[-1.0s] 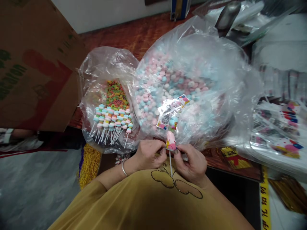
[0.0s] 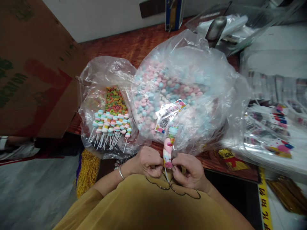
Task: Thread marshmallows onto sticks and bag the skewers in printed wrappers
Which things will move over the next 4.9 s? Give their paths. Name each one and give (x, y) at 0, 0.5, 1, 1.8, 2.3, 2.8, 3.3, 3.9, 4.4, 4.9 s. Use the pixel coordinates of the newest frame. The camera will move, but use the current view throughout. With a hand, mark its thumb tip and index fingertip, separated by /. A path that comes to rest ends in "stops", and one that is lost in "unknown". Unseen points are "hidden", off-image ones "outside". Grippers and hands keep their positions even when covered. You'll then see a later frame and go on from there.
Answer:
marshmallow skewer in printed wrapper: (168, 149) (166, 145) (160, 128) (170, 125) (163, 128) (163, 124) (167, 125) (166, 131) (169, 140) (168, 140)
left hand: (161, 166)/(156, 170) (169, 162)/(170, 159) (172, 139)/(171, 138) (172, 140)/(171, 147) (174, 146)/(169, 152) (169, 135)/(171, 137) (175, 137)/(176, 139) (178, 148)/(172, 149) (177, 154)/(170, 156) (172, 151)/(169, 153)
right hand: (175, 165)/(171, 168) (175, 159)/(170, 163) (172, 146)/(167, 147) (173, 147)/(170, 155) (175, 144)/(173, 153) (170, 145)/(166, 150) unknown

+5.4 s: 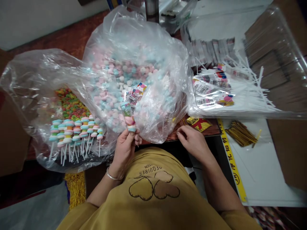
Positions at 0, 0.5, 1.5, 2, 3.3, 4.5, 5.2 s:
marshmallow skewer in printed wrapper: (130, 120) (153, 119) (157, 118) (160, 124) (130, 155) hidden hidden
gold twist tie: hidden (170, 137) (146, 124) hidden hidden hidden hidden
left hand: (136, 130)/(139, 132) (145, 129)/(147, 134) (148, 127)/(147, 136) (149, 129)/(149, 137) (107, 135)/(149, 134) (34, 185)/(59, 179) (136, 113)/(139, 115)
right hand: (179, 133)/(178, 136) (170, 136)/(168, 136) (151, 133)/(152, 137) (150, 136)/(149, 131) (146, 134)/(147, 137) (105, 178)/(110, 178) (141, 87)/(140, 84)

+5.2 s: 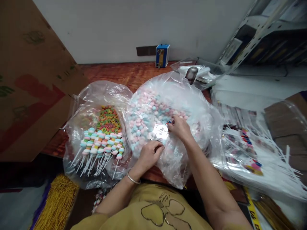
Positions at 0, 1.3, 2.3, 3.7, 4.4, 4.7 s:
clear printed wrapper: (162, 130) (156, 148) (157, 148) (156, 152) (119, 166) (63, 199)
left hand: (163, 148)/(164, 149) (155, 145)/(156, 149) unknown
right hand: (170, 124)/(169, 121) (167, 151)/(167, 158) (162, 157)/(163, 153) (159, 160)/(155, 156) (136, 163)/(132, 160) (85, 174)/(88, 177)

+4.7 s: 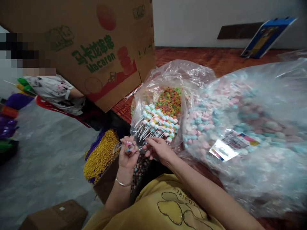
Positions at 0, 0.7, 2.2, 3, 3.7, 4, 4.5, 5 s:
clear printed wrapper: (128, 146) (160, 134) (187, 139) (205, 136) (210, 139) (211, 138) (213, 134) (225, 132)
pastel marshmallow skewer: hidden (197, 140) (220, 167) (224, 162) (231, 165) (228, 165) (228, 165) (232, 162)
left hand: (125, 138)/(125, 145) (160, 125)/(157, 133) (197, 134)/(187, 135) (209, 124)/(209, 132) (213, 124)/(213, 134) (218, 125)/(215, 134) (228, 124)/(221, 134) (231, 128)/(232, 137)
right hand: (145, 138)/(145, 142) (218, 170)/(208, 160) (265, 213)/(251, 195) (251, 198)/(236, 197) (256, 204)/(247, 195) (250, 200)/(245, 194) (241, 197)/(236, 192) (245, 187)/(228, 188)

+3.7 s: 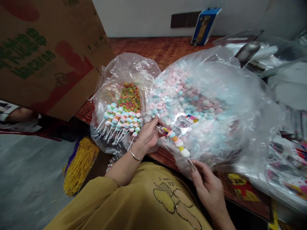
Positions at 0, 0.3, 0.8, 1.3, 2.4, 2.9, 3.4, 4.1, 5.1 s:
clear printed wrapper: (159, 127) (158, 127) (158, 123) (165, 120) (172, 117) (166, 114) (173, 116) (172, 119) (183, 116)
pastel marshmallow skewer: (178, 144) (175, 145) (171, 146) (174, 142) (181, 139) (178, 138) (180, 138) (178, 138) (190, 138)
left hand: (160, 114)/(160, 122) (162, 114)/(162, 122) (165, 112)/(164, 121) (167, 115)/(172, 122) (190, 131)/(188, 138) (179, 113)/(179, 114) (188, 124)/(188, 127) (176, 109)/(180, 112) (193, 119)/(192, 125)
right hand: (192, 169)/(188, 164) (188, 167)/(185, 164) (183, 167)/(180, 165) (184, 159)/(176, 163) (186, 155)/(180, 153) (181, 153)/(180, 149) (183, 149)/(176, 151) (184, 153)/(178, 154) (194, 154)/(190, 152)

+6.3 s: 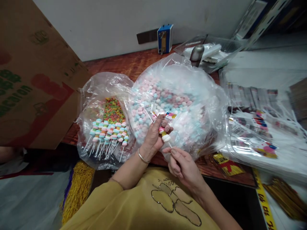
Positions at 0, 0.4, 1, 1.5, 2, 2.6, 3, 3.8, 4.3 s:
clear printed wrapper: (156, 121) (160, 122) (163, 125) (160, 124) (158, 120) (163, 119) (166, 120) (165, 124) (166, 121)
pastel marshmallow skewer: (164, 133) (165, 131) (167, 134) (166, 135) (166, 131) (168, 132) (173, 130) stops
left hand: (163, 113)/(164, 117) (161, 113)/(165, 116) (168, 115)/(168, 119) (168, 117)/(168, 120) (167, 115)/(168, 117) (168, 116)/(173, 119) (175, 125)/(173, 125) (171, 120)/(170, 116) (176, 131)/(173, 129)
right hand: (171, 150)/(163, 153) (173, 146)/(166, 146) (171, 147)/(169, 146) (172, 146)/(171, 148) (174, 146)/(175, 142) (175, 144)/(172, 150) (178, 146)/(176, 146) (178, 148)/(175, 146) (175, 148)/(173, 152)

